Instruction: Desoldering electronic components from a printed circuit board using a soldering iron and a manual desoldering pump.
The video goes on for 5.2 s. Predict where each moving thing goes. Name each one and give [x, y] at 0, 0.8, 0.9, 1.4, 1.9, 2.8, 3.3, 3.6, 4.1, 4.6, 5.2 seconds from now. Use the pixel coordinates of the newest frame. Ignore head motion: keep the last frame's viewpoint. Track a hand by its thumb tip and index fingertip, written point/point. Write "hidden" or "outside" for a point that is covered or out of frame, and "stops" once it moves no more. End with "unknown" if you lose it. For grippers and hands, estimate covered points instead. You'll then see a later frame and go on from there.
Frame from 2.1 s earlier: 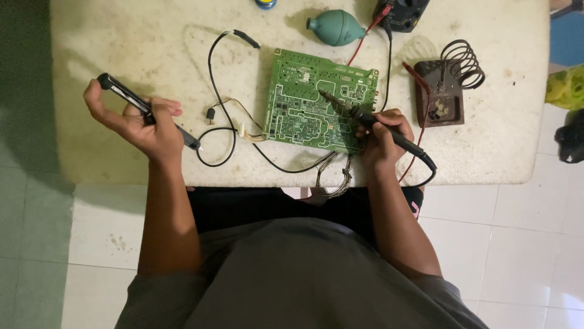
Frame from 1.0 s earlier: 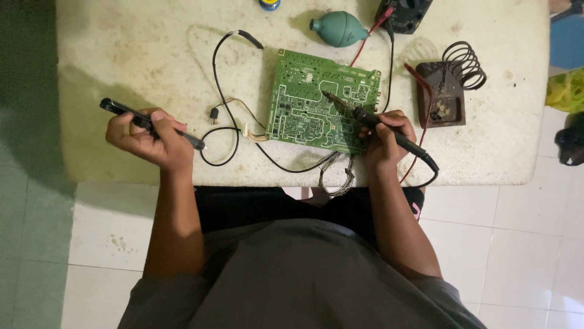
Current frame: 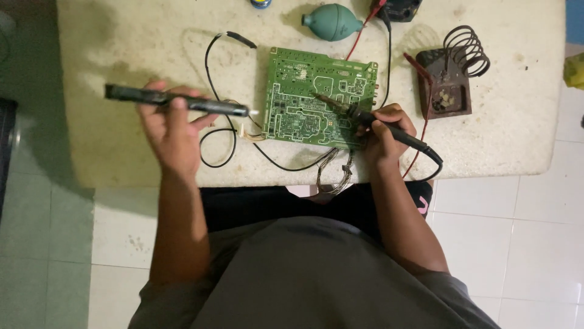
black desoldering pump: [179, 101] [252, 78] [252, 78] [179, 104] [167, 143] [165, 117] [170, 113] [168, 115] [160, 119] [152, 121] [220, 90]
black soldering iron: [374, 122] [371, 125] [371, 124] [376, 122] [374, 122] [376, 121] [376, 121] [376, 121] [376, 121] [375, 121] [361, 130]
left hand: [174, 98]/[160, 87] [257, 76]/[245, 69] [257, 75]/[245, 69] [183, 98]/[175, 93] [120, 167]/[174, 149] [176, 113]/[120, 105] [177, 108]/[141, 100] [174, 110]/[156, 116] [170, 115]/[130, 102] [163, 128]/[142, 109] [219, 91]/[206, 79]
right hand: [374, 122]/[377, 121] [363, 121]/[369, 121] [363, 121]/[370, 121] [372, 120]/[376, 121] [375, 121]/[378, 121] [374, 121]/[378, 121] [376, 122]/[379, 121] [376, 121]/[380, 121] [377, 121]/[380, 120] [376, 122]/[379, 120] [348, 128]/[359, 124]

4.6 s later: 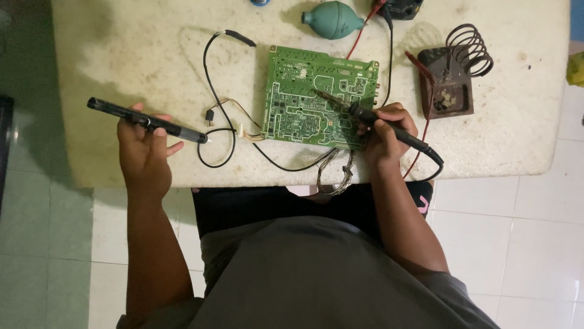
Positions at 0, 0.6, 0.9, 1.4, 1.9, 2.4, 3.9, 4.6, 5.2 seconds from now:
black desoldering pump: [149, 121] [217, 89] [233, 79] [237, 78] [234, 76] [237, 106] [144, 126] [153, 122] [156, 126]
black soldering iron: [375, 121] [361, 130] [362, 129] [360, 127] [359, 127] [373, 122] [363, 125] stops
left hand: [160, 128]/[139, 108] [217, 90]/[204, 78] [235, 81]/[226, 70] [242, 79]/[232, 69] [240, 78]/[231, 68] [239, 95]/[239, 94] [92, 130]/[154, 124] [154, 115]/[101, 115] [148, 118]/[139, 126]
right hand: [376, 122]/[379, 120] [348, 128]/[359, 123] [358, 126]/[365, 127] [356, 126]/[362, 127] [354, 125]/[361, 127] [373, 123]/[378, 121] [363, 124]/[367, 123] stops

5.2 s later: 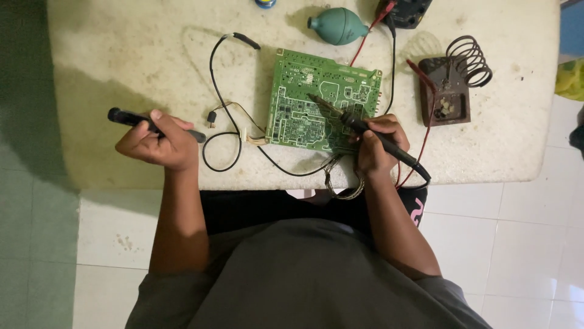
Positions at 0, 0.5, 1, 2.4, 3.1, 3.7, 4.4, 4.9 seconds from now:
black desoldering pump: [157, 126] [153, 121] [160, 119] [169, 99] [234, 80] [175, 106] [186, 119] [170, 112]
black soldering iron: [366, 131] [366, 129] [366, 128] [354, 133] stops
left hand: [149, 118]/[139, 126] [150, 111]/[108, 107] [159, 119]/[149, 118] [172, 103]/[167, 87] [240, 77]/[231, 71] [175, 106]/[178, 99] [180, 113]/[202, 123] [196, 120]/[188, 110]
right hand: [364, 131]/[370, 130] [367, 131]/[370, 129] [366, 130]/[370, 129] [349, 130]/[357, 130] [350, 128]/[358, 129] [355, 128]/[362, 130] [354, 127]/[361, 128] [351, 128]/[359, 129]

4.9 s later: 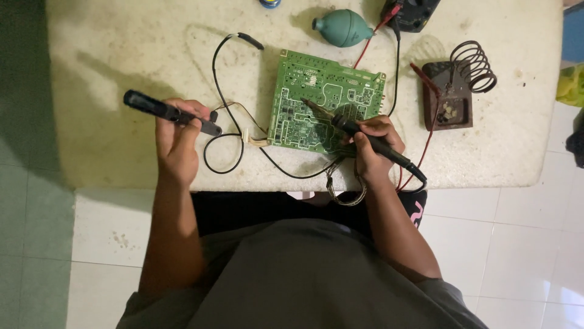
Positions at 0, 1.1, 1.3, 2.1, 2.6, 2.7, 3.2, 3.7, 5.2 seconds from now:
black desoldering pump: [173, 113] [241, 86] [237, 87] [193, 122] [168, 121] [167, 120] [144, 116] [241, 82] [172, 145]
left hand: [199, 121]/[191, 111] [248, 83]/[244, 79] [242, 83]/[239, 82] [193, 114]/[189, 111] [156, 110]/[163, 108] [185, 109]/[173, 109] [151, 109]/[145, 108] [250, 75]/[243, 73] [108, 156]/[180, 150]

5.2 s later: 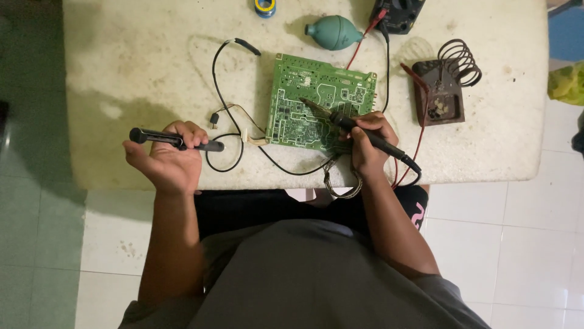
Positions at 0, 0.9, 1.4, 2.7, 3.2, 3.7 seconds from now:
black desoldering pump: [177, 141] [183, 129] [155, 122] [178, 98] [175, 106] [175, 104]
black soldering iron: [357, 128] [357, 129] [347, 133] [362, 124] [385, 123] [383, 134]
left hand: [118, 148]/[184, 147] [182, 131]/[190, 121] [164, 119]/[156, 114] [171, 96]/[173, 92] [171, 105]/[171, 96] [170, 102]/[171, 95]
right hand: [352, 127]/[359, 128] [353, 128]/[358, 128] [339, 132]/[348, 127] [361, 124]/[366, 123] [399, 127]/[393, 124] [397, 141]/[394, 132]

